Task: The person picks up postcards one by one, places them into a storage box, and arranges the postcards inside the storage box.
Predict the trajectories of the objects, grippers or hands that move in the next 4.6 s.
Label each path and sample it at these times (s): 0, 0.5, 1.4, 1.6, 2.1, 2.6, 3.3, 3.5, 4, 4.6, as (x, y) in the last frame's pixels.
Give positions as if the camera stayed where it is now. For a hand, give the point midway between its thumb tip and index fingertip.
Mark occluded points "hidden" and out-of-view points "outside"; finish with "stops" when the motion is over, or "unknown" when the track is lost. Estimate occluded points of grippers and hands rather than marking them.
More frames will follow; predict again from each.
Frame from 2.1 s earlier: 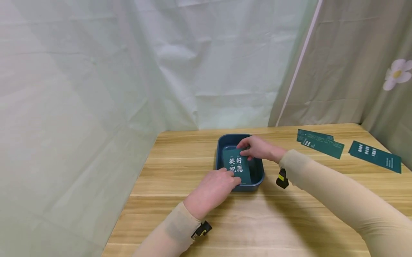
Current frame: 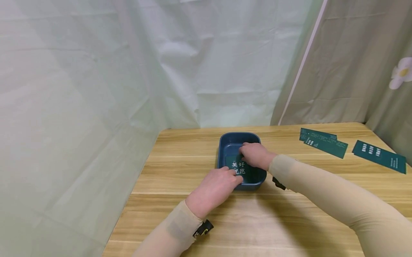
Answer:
right hand: (235, 158) (235, 157) (222, 157) (219, 156) stops

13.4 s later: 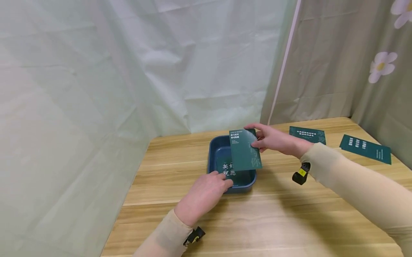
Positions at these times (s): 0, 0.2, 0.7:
green postcard with small text and leaf pattern: hidden (240, 153) (230, 162)

